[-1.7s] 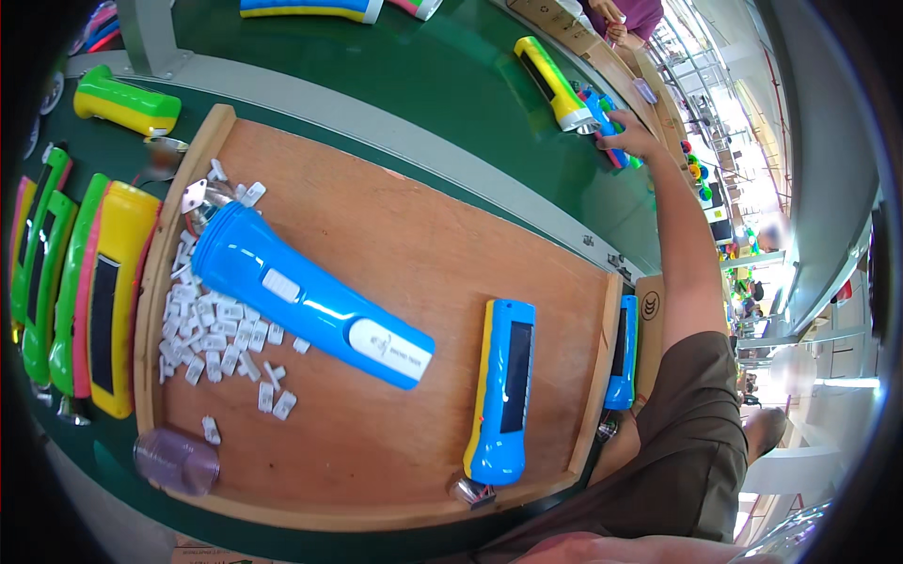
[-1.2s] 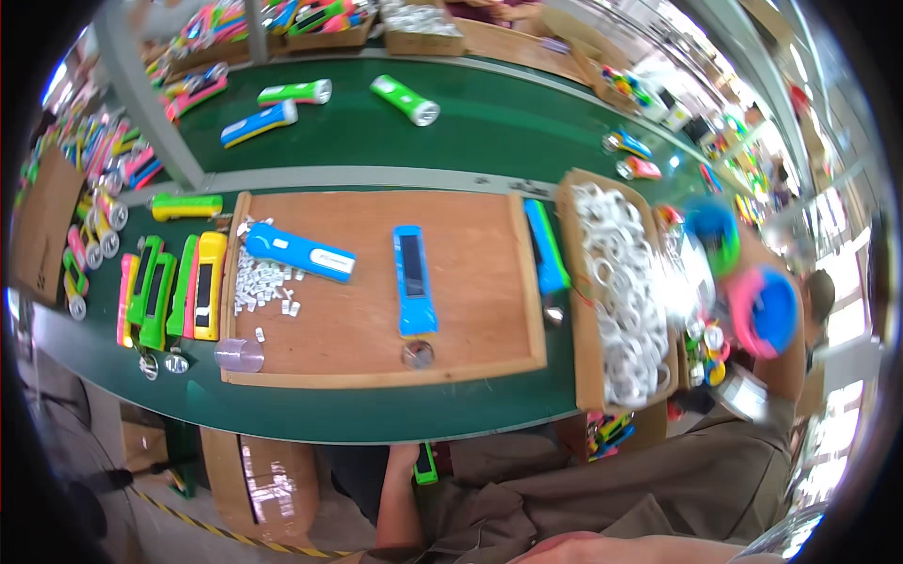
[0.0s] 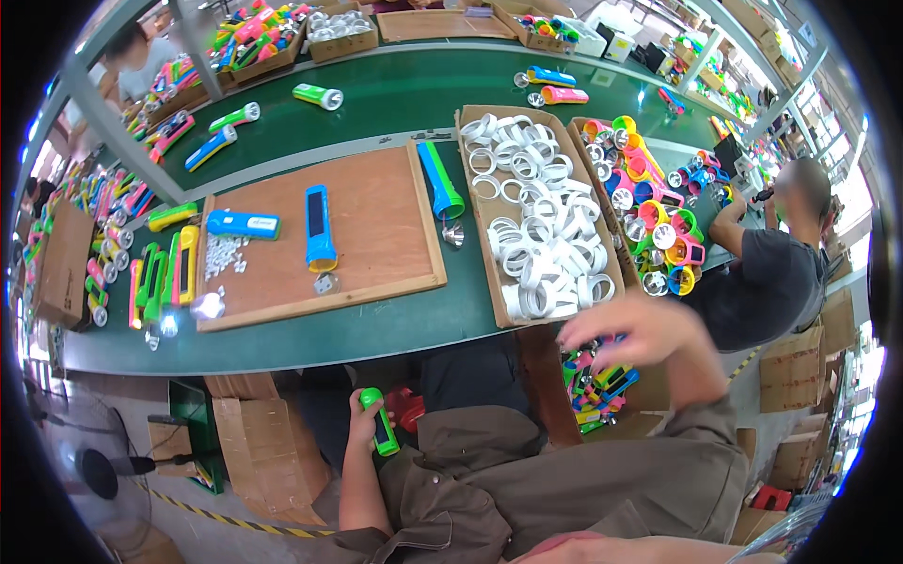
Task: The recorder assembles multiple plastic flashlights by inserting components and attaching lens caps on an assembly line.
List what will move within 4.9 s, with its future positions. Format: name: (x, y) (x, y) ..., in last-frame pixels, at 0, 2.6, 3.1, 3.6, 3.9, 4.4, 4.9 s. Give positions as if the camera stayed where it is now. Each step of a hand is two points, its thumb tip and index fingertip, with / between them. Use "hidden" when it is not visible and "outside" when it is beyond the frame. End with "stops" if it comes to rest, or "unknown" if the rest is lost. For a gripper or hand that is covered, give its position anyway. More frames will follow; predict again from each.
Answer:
green and yellow flashlight: (380, 423) (371, 414) (399, 444) (375, 439) (382, 430) (382, 456) (375, 478)
left hand: (381, 402)/(367, 389) (374, 393)/(357, 381) (411, 430)/(378, 407) (405, 429)/(355, 435) (414, 428)/(376, 422) (403, 456)/(370, 446) (395, 476)/(361, 471)
right hand: (596, 369)/(573, 343) (552, 374)/(567, 363) (479, 405)/(469, 385) (388, 436)/(376, 423) (396, 428)/(383, 419) (257, 344)/(251, 333) (227, 303)/(220, 280)

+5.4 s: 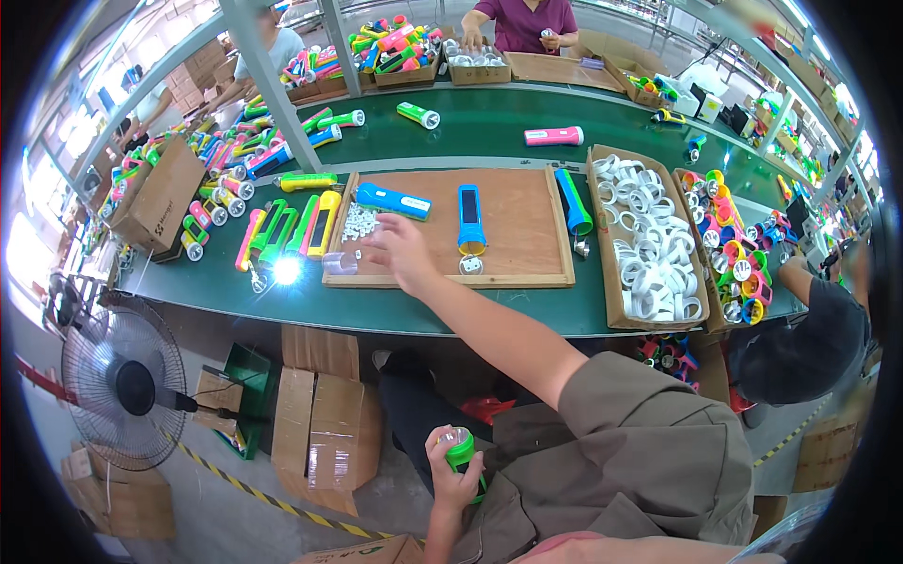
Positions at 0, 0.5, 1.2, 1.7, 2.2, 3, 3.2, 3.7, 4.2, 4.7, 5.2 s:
green and yellow flashlight: (461, 457) (495, 431) (503, 428) (520, 413) (510, 412) (525, 411) (524, 412) (520, 409) (530, 414) stops
clear plastic lens: (425, 244) (561, 245) (562, 241) (523, 387) (507, 387) (523, 386) (520, 388) (521, 383) (523, 390) (528, 396) (530, 397)
left hand: (475, 454)/(453, 439) (503, 430)/(493, 409) (518, 433)/(501, 406) (539, 416)/(519, 389) (530, 414)/(498, 389) (540, 417)/(512, 387) (546, 421)/(511, 386) (541, 420)/(514, 383) (545, 425)/(527, 392) stops
right hand: (376, 235)/(376, 221) (570, 243)/(560, 235) (571, 243)/(565, 234) (543, 400)/(530, 393) (516, 405)/(514, 387) (533, 400)/(528, 382) (532, 401)/(528, 387) (529, 401)/(527, 385) (539, 407)/(534, 393) (575, 360)/(572, 352) (606, 187)/(606, 178)

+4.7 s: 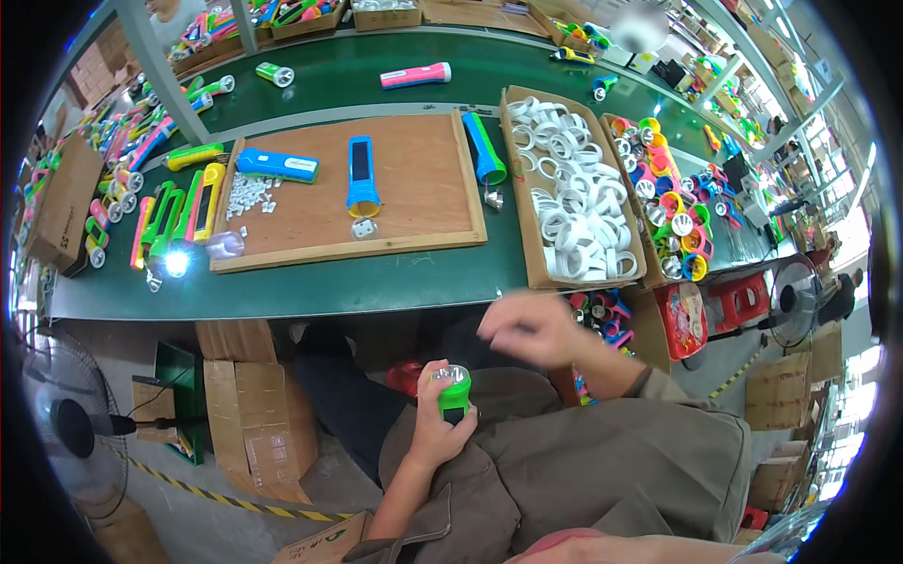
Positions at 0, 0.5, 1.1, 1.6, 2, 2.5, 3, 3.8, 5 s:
green and yellow flashlight: (453, 396) (456, 399) (452, 397) (474, 289) (472, 301) (490, 288) (489, 283) (498, 264) (519, 309)
white plastic lens ring: hidden hidden (586, 130) (503, 265) (493, 267) (508, 266) (509, 265) (509, 240) (547, 277)
clear plastic lens: (451, 375) (453, 376) (450, 375) hidden hidden hidden hidden hidden (548, 275)
left hand: (470, 409)/(448, 378) (471, 406)/(452, 380) (469, 406)/(448, 379) (505, 309)/(504, 283) (501, 310)/(512, 290) (508, 304)/(532, 287) (503, 303)/(535, 280) (494, 300)/(462, 257) (530, 338)/(511, 278)
right hand: (499, 338)/(494, 329) (530, 136)/(531, 126) (572, 148)/(576, 131) (507, 291)/(480, 234) (482, 316)/(462, 243) (496, 303)/(474, 239) (500, 302)/(475, 237) (500, 277)/(476, 211) (556, 364)/(471, 193)

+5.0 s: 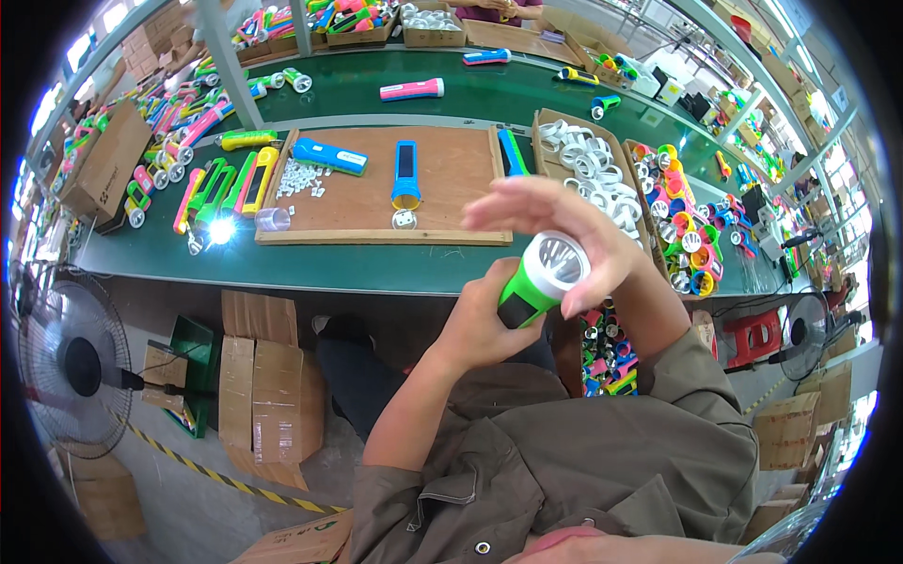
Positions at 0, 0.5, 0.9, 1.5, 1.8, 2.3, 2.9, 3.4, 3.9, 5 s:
green and yellow flashlight: (532, 289) (510, 261) (496, 272) (494, 271) (492, 264) (499, 263) (494, 268) (497, 270) (495, 268) (481, 271)
white plastic lens ring: (557, 262) (520, 249) (502, 266) (498, 266) (497, 259) (506, 259) (496, 264) (500, 268) (499, 266) (484, 268)
clear plastic lens: (559, 261) (520, 249) (502, 266) (500, 266) (498, 259) (507, 259) (496, 264) (500, 268) (499, 266) (484, 268)
left hand: (540, 316)/(527, 261) (525, 268)/(491, 227) (528, 272)/(505, 238) (520, 277)/(503, 241) (514, 268)/(495, 237) (514, 261)/(483, 223) (519, 268)/(488, 232) (520, 287)/(496, 233) (517, 286)/(504, 240) (507, 298)/(488, 241)
right hand: (558, 314)/(498, 173) (485, 292)/(484, 197) (508, 258)/(471, 209) (509, 225)/(460, 230) (550, 216)/(480, 213) (517, 245)/(485, 215) (504, 243)/(478, 229) (488, 260)/(470, 258) (514, 224)/(461, 232) (479, 262)/(447, 251)

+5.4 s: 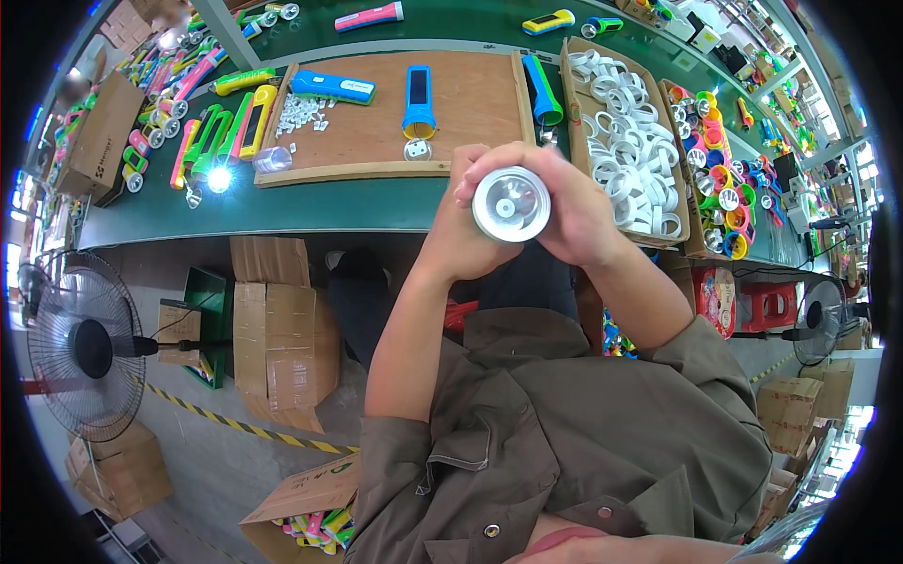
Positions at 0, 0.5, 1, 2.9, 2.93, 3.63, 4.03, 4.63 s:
green and yellow flashlight: (508, 207) (513, 208) (511, 214) (513, 224) (514, 224) (503, 216) (503, 212) (525, 233)
white plastic lens ring: (511, 204) (518, 206) (516, 211) (519, 221) (519, 221) (506, 213) (508, 209) (541, 205)
clear plastic lens: (511, 204) (518, 206) (516, 211) (519, 221) (519, 221) (506, 213) (508, 209) (541, 203)
left hand: (527, 237)/(518, 176) (537, 236)/(508, 167) (535, 246)/(519, 173) (538, 244)/(530, 199) (538, 245)/(530, 200) (526, 250)/(523, 202) (522, 244)/(522, 197) (546, 262)/(525, 205)
right hand: (530, 158)/(478, 174) (516, 198)/(480, 184) (509, 213)/(474, 186) (512, 220)/(484, 197) (512, 223)/(484, 198) (499, 213)/(469, 198) (499, 211)/(467, 188) (520, 250)/(508, 220)

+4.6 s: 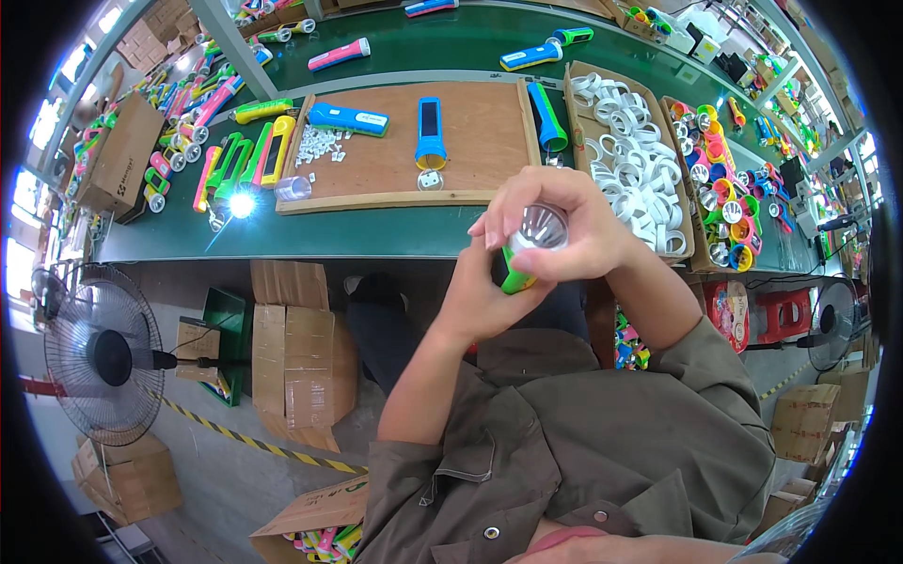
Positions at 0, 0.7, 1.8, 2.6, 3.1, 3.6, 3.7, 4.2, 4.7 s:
green and yellow flashlight: (525, 257) (501, 241) (518, 246) (504, 244) (488, 260) (467, 269) (465, 280) (513, 118) (388, 4)
white plastic lens ring: (539, 230) (506, 235) (521, 237) (506, 239) (495, 254) (488, 258) (485, 271) hidden hidden
clear plastic lens: (539, 228) (506, 235) (521, 237) (508, 239) (495, 254) (489, 255) hidden hidden hidden
left hand: (547, 283)/(527, 230) (542, 245)/(522, 215) (533, 229)/(517, 198) (516, 234)/(495, 205) (505, 262)/(479, 216) (499, 259)/(474, 213) (502, 266)/(477, 220) (402, 362)/(391, 350) (431, 378)/(426, 365)
right hand: (518, 273)/(506, 245) (477, 279)/(499, 145) (484, 288)/(485, 203) (491, 238)/(456, 214) (494, 262)/(454, 235) (481, 292)/(475, 232) (470, 300)/(468, 244) (520, 59)/(520, 67) outside

